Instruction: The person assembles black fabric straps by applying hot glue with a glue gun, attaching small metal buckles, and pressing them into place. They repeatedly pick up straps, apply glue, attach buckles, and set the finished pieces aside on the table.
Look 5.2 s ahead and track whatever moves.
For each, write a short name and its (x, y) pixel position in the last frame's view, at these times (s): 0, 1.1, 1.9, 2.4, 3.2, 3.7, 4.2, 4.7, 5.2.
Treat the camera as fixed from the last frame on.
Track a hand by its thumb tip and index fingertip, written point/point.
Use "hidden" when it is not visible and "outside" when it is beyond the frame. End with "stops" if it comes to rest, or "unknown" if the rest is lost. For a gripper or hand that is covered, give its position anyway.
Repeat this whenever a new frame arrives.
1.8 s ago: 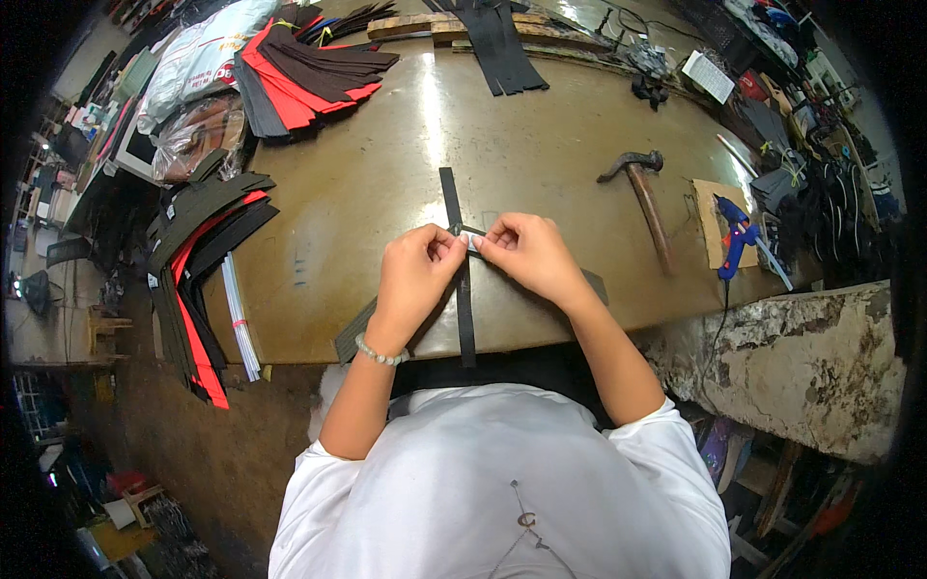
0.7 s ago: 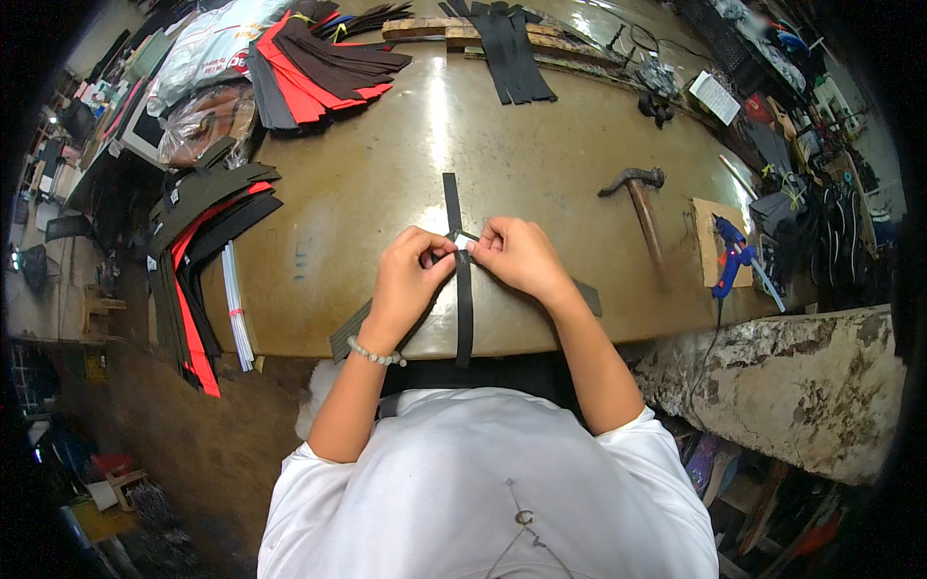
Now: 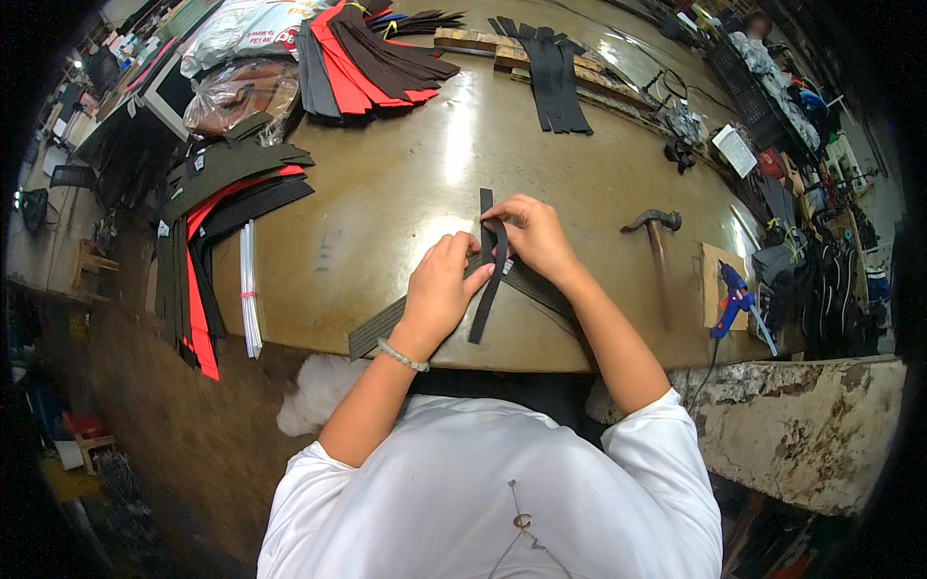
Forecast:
olive V-shaped strap with black strip: (492, 268) (488, 275) (489, 267) (450, 141) hidden hidden hidden hidden hidden
claw hammer: (658, 252) (530, 282) (655, 260) (658, 256) (655, 262) (653, 256) (654, 258) stops
wooden drawer: hidden hidden hidden hidden hidden hidden hidden (348, 350) (306, 368)
left hand: (486, 270)/(474, 250) (437, 265)/(445, 246) (463, 291)/(453, 260) (422, 150)/(422, 130) (51, 278)/(51, 226) outside outside (316, 338)/(344, 319) (317, 398)/(309, 388)
right hand: (501, 228)/(488, 219) (532, 307)/(548, 316) (657, 276)/(674, 280) (660, 270)/(676, 277) (656, 276)/(671, 280) (654, 274)/(668, 283) (660, 281)/(677, 276) (447, 409)/(442, 394) (375, 394)/(362, 375)

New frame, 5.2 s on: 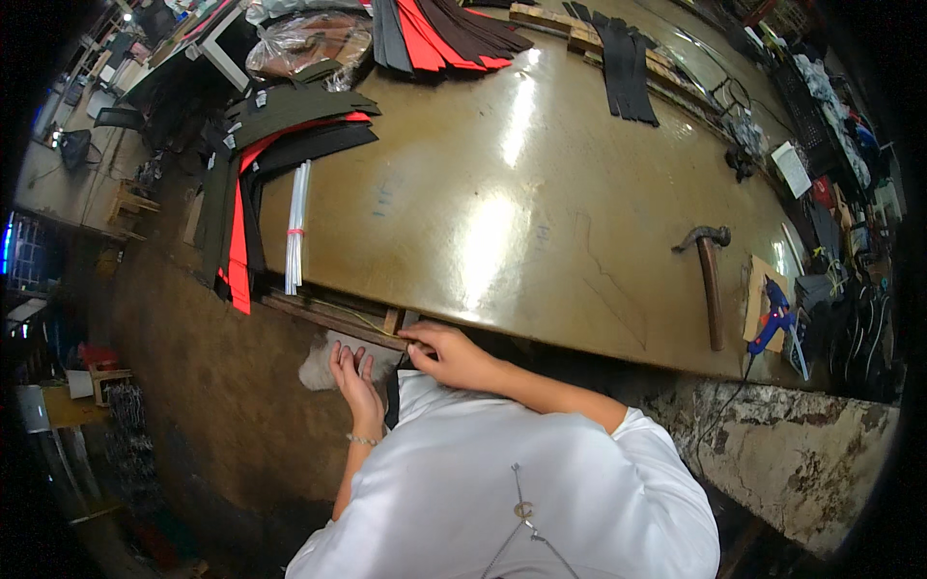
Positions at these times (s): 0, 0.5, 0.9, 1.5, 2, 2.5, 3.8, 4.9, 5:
wooden drawer: (340, 318) (346, 316) (367, 301) hidden hidden hidden hidden hidden hidden
yellow tying string: (355, 314) (543, 308) (581, 287) (589, 291) (528, 257) (531, 218) (530, 250) hidden hidden
left hand: (347, 351)/(339, 339) (382, 334)/(369, 334) (388, 295)/(380, 284) (538, 322)/(541, 328) (370, 252)/(373, 266) (355, 188)/(364, 195) (335, 195)/(346, 214) (257, 202)/(204, 177) (259, 195)/(208, 174)
right hand: (409, 352)/(399, 331) (653, 275)/(653, 267) (707, 287)/(704, 281) (646, 279)/(646, 280) (674, 267)/(674, 269) (682, 245)/(675, 259) (693, 260)/(682, 262) (268, 105)/(286, 89) (263, 138)/(272, 96)

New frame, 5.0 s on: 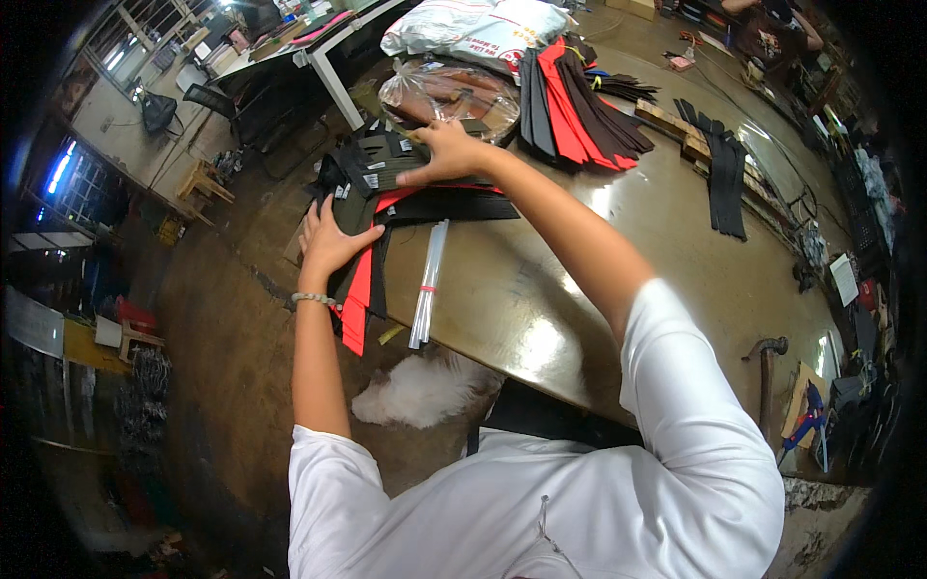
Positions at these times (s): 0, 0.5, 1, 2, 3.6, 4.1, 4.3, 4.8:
yellow tying string: hidden (380, 167) (362, 135) (356, 101) (337, 123) (360, 141) (356, 151) (371, 163)
stack of olive, red and black straps: (369, 191) (374, 202) (375, 187) (369, 175) (357, 182) (377, 197) (379, 198) (379, 212)
left hand: (378, 234)/(323, 195) (377, 216)/(343, 191) (363, 193)/(334, 172) (360, 150)/(343, 127) (328, 176)/(304, 146) (360, 194)/(351, 172) (362, 201)/(333, 174) (393, 232)/(330, 194)
right hand: (400, 181)/(410, 138) (401, 205)/(402, 168) (383, 173)/(395, 136) (372, 138)/(378, 102) (356, 160)/(369, 131) (374, 171)/(383, 136) (385, 188)/(396, 154) (423, 223)/(380, 152)

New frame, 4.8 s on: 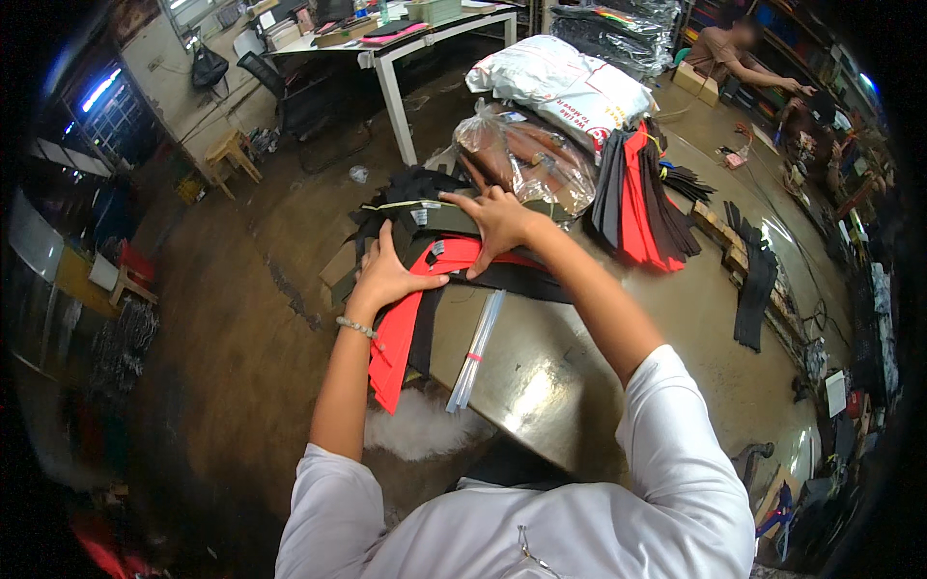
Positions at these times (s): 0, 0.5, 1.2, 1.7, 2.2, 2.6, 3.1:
yellow tying string: (435, 204) (449, 210) (431, 204) (584, 92) (788, 233) (754, 318) (804, 283)
stack of olive, red and black straps: (427, 253) (437, 263) (424, 247) (422, 143) (717, 273) (695, 341) (720, 301)
left hand: (443, 283)/(381, 222) (438, 302)/(394, 225) (409, 284)/(367, 220) (335, 205)/(360, 196) (646, 269)/(647, 250) (654, 289)/(639, 306) (614, 290)/(656, 294)
right hand: (475, 281)/(445, 195) (490, 286)/(454, 208) (464, 255)/(440, 198) (483, 142)/(449, 84) (757, 329)/(796, 267) (716, 383)/(757, 334) (746, 369)/(794, 316)

